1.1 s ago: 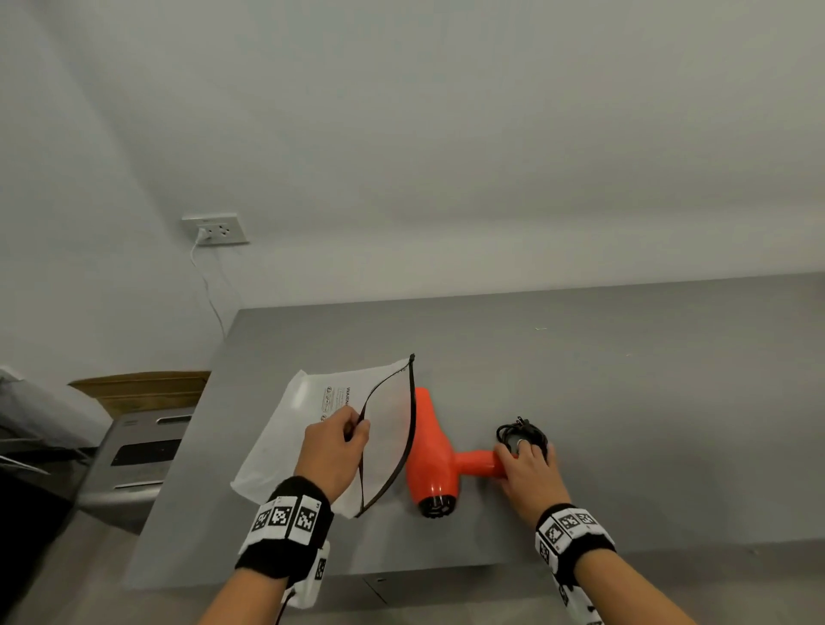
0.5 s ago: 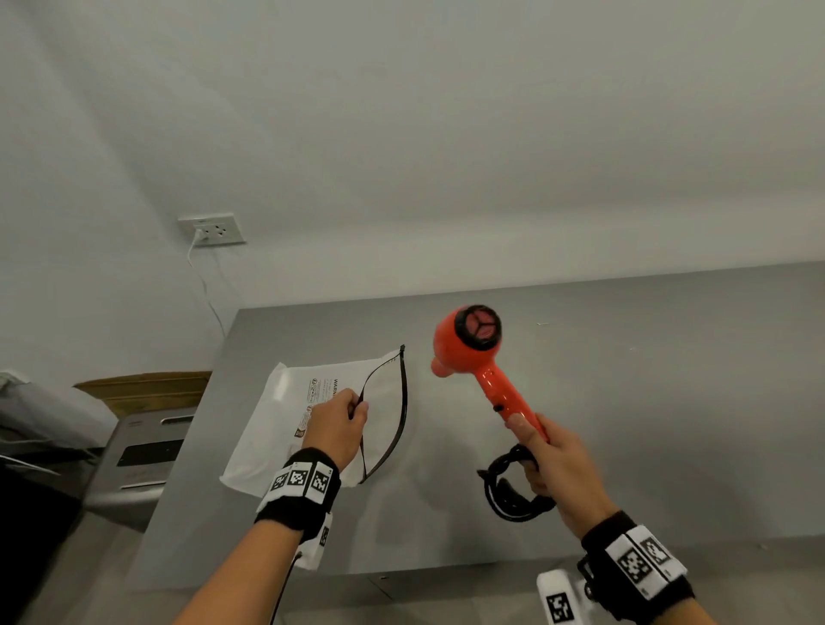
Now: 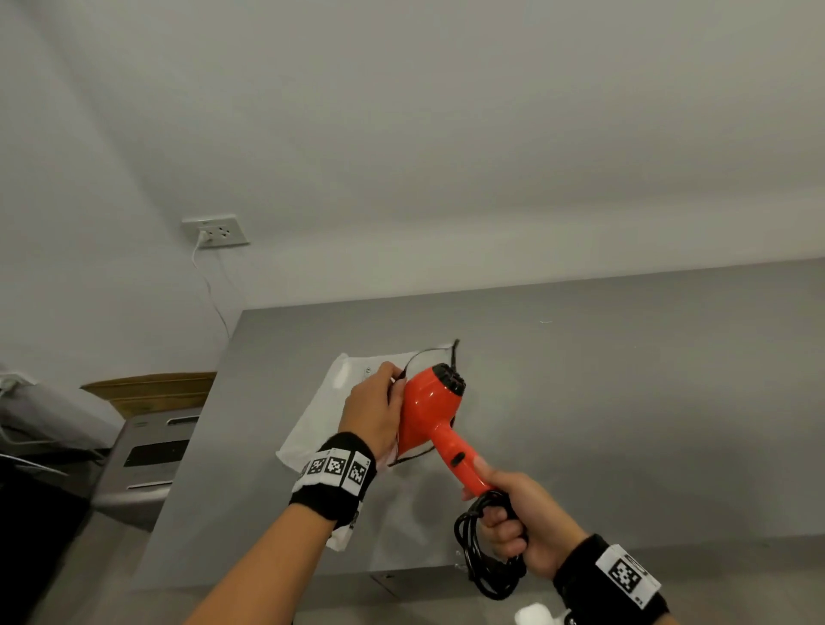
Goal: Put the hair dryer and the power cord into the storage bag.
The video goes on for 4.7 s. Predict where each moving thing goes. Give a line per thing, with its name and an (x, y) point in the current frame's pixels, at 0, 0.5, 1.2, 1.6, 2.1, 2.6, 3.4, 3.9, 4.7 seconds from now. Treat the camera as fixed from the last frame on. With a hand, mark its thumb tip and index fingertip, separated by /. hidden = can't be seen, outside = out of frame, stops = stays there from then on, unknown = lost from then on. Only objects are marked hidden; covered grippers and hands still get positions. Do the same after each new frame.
orange hair dryer with coiled black cord: (433, 415) (448, 386) (461, 402) (491, 398) (472, 496) (522, 448) (449, 445) (471, 430) (432, 411)
translucent storage bag with black zipper: (355, 406) (455, 388) (439, 419) (480, 410) (494, 437) (518, 407) (446, 428) (463, 397) (423, 394)
left hand: (403, 379)/(405, 384) (457, 454)/(458, 456) (446, 387)/(451, 379) (468, 367)/(474, 348) (508, 339)/(498, 316) (419, 348)/(423, 354) (380, 364)/(387, 372) (374, 346)/(381, 354) (351, 349)/(363, 345)
right hand: (477, 461)/(470, 497) (482, 433)/(489, 440) (488, 402)/(472, 420) (507, 447)/(506, 453) (547, 413)/(554, 435) (651, 358)/(637, 373) (400, 361)/(399, 359) (536, 340)/(541, 347) (460, 393)/(470, 402)

